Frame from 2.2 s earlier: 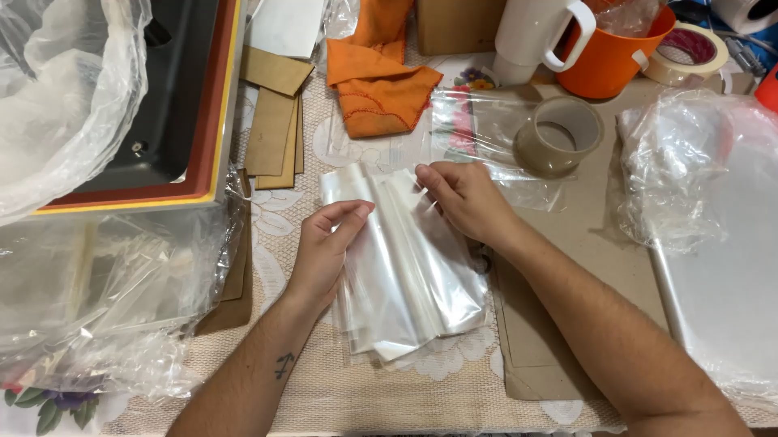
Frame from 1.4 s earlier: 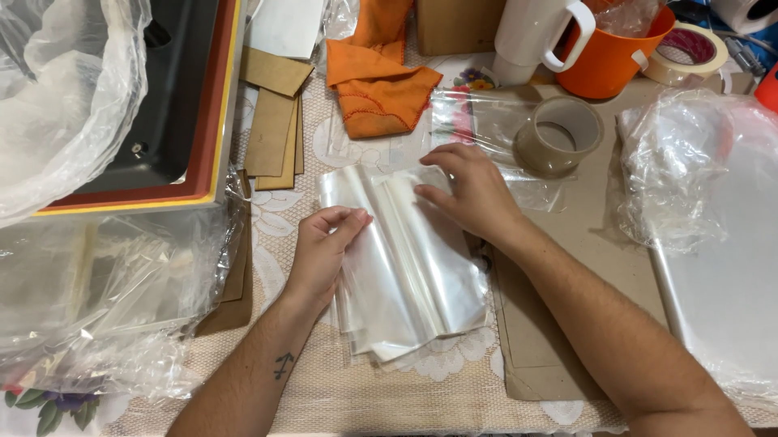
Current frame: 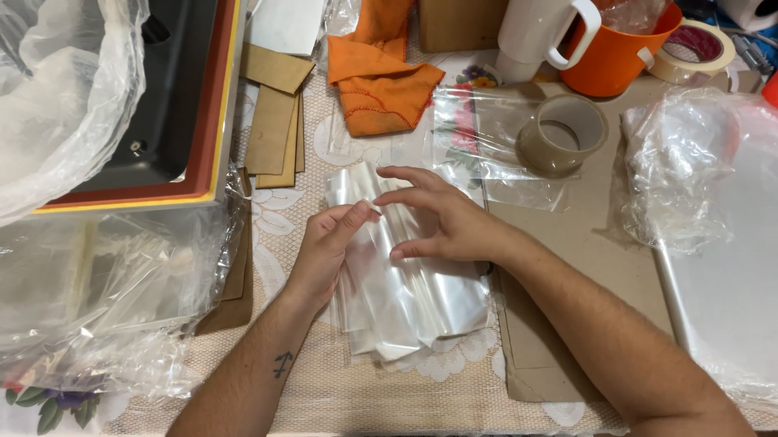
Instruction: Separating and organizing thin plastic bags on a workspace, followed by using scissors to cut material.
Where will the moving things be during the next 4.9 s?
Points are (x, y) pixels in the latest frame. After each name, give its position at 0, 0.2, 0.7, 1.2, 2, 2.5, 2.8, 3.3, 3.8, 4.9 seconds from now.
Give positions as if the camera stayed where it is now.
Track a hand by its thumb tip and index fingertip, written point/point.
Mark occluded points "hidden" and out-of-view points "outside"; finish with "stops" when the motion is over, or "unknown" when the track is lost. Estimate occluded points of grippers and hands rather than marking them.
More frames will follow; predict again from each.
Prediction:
left hand: (366, 198)/(378, 212) (373, 213)/(378, 218) (369, 224)/(343, 180) (374, 212)/(382, 204) (371, 223)/(335, 177) (369, 220)/(374, 202) (365, 200)/(379, 209) (377, 212)/(380, 221) (379, 220)/(368, 225) (363, 195)/(384, 208)
right hand: (392, 257)/(373, 201) (387, 258)/(369, 189) (439, 192)/(432, 168) (421, 168)/(424, 187) (434, 192)/(427, 165) (423, 165)/(425, 168) (400, 208)/(389, 194) (375, 264)/(380, 155) (366, 267)/(390, 164) (380, 231)/(412, 160)

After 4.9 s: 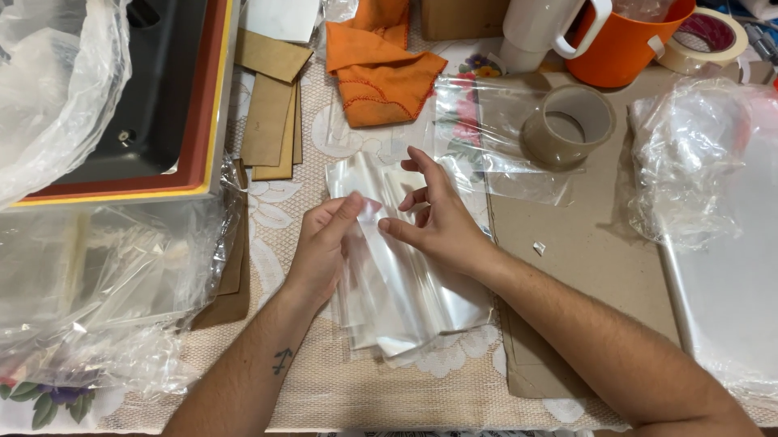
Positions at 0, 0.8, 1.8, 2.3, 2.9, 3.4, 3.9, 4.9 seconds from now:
left hand: (363, 188)/(384, 201) (372, 216)/(327, 164) (368, 212)/(349, 170) (368, 195)/(378, 198) (366, 196)/(377, 203) (365, 207)/(357, 193) (369, 211)/(374, 195) (367, 212)/(335, 163)
right hand: (381, 225)/(414, 152) (400, 207)/(425, 151) (439, 177)/(432, 160) (424, 149)/(402, 194) (382, 228)/(370, 209) (439, 185)/(434, 163) (418, 156)/(426, 187) (436, 187)/(430, 164)

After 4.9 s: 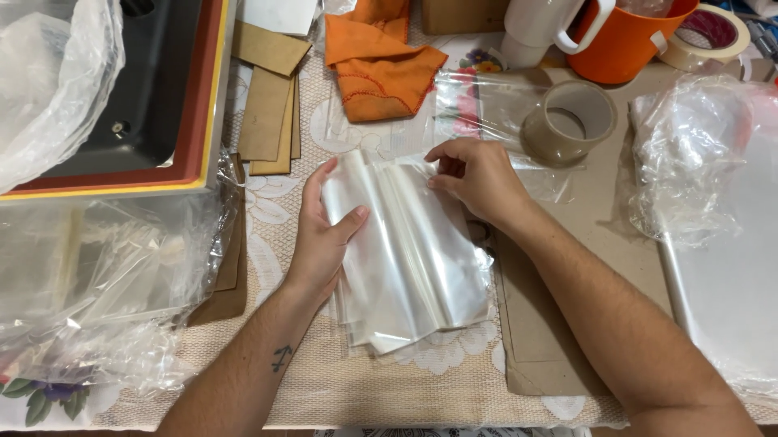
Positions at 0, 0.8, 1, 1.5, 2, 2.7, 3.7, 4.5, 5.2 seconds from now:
left hand: (367, 209)/(334, 159) (367, 191)/(376, 194) (366, 188)/(378, 199) (367, 213)/(336, 166) (362, 209)/(350, 160) (363, 189)/(371, 208) (364, 207)/(368, 185) (369, 204)/(361, 210) (364, 195)/(372, 189)
right hand: (436, 183)/(429, 160) (427, 151)/(399, 186) (393, 227)/(372, 219) (433, 186)/(427, 162) (435, 157)/(428, 154) (391, 230)/(370, 221) (428, 155)/(423, 153) (432, 179)/(428, 155) (442, 128)/(420, 176)

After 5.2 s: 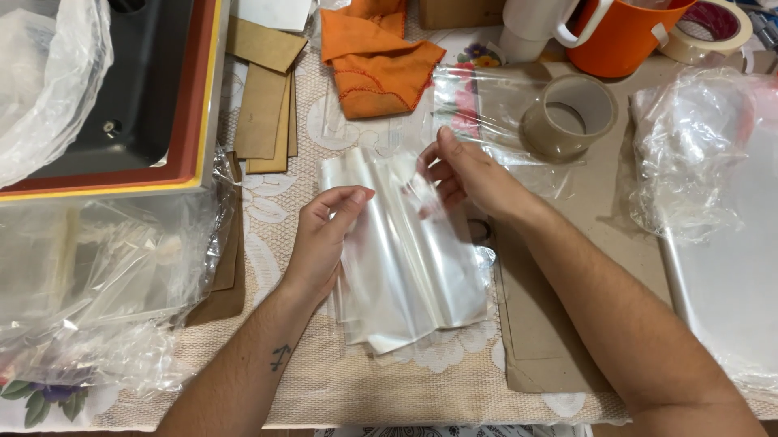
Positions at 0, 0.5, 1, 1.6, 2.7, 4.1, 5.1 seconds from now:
left hand: (363, 192)/(370, 186) (365, 196)/(356, 207) (357, 207)/(350, 167) (352, 181)/(369, 198) (356, 204)/(358, 177) (368, 202)/(360, 207) (363, 194)/(369, 185)
right hand: (441, 124)/(419, 173) (426, 174)/(418, 150) (438, 162)/(437, 155) (402, 182)/(392, 185) (437, 152)/(430, 149) (401, 194)/(408, 134) (404, 188)/(418, 125)

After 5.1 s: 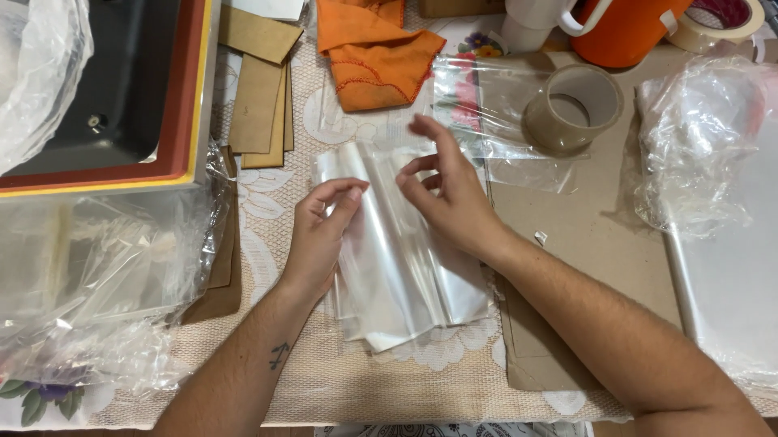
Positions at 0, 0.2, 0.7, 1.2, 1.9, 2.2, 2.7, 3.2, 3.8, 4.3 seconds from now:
left hand: (361, 188)/(367, 178) (347, 176)/(372, 192) (355, 195)/(333, 170) (356, 200)/(363, 185) (365, 178)/(384, 195) (376, 197)/(375, 195) (362, 189)/(367, 191) (363, 194)/(358, 194) (358, 183)/(370, 183) (361, 195)/(357, 188)
right hand: (403, 181)/(417, 117) (373, 217)/(363, 193) (439, 177)/(434, 149) (437, 142)/(433, 141) (368, 234)/(378, 134) (374, 228)/(386, 127) (423, 176)/(427, 122) (433, 167)/(432, 142) (408, 156)/(387, 183) (419, 173)/(423, 143)

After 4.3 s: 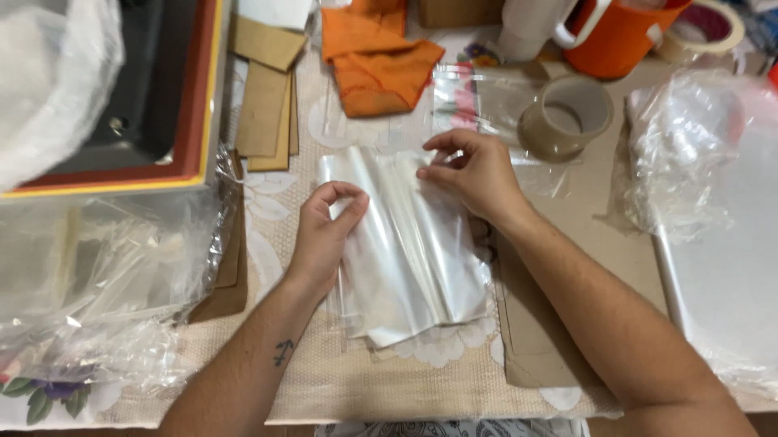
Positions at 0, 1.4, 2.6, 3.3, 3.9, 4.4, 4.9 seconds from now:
left hand: (364, 196)/(361, 190) (368, 198)/(349, 190) (358, 203)/(359, 168) (369, 187)/(372, 197) (370, 196)/(366, 200) (363, 204)/(350, 159) (357, 174)/(373, 191)
right hand: (421, 176)/(424, 147) (423, 200)/(433, 160) (438, 174)/(437, 151) (391, 172)/(379, 179) (387, 203)/(394, 154) (439, 168)/(437, 152) (399, 146)/(387, 185)

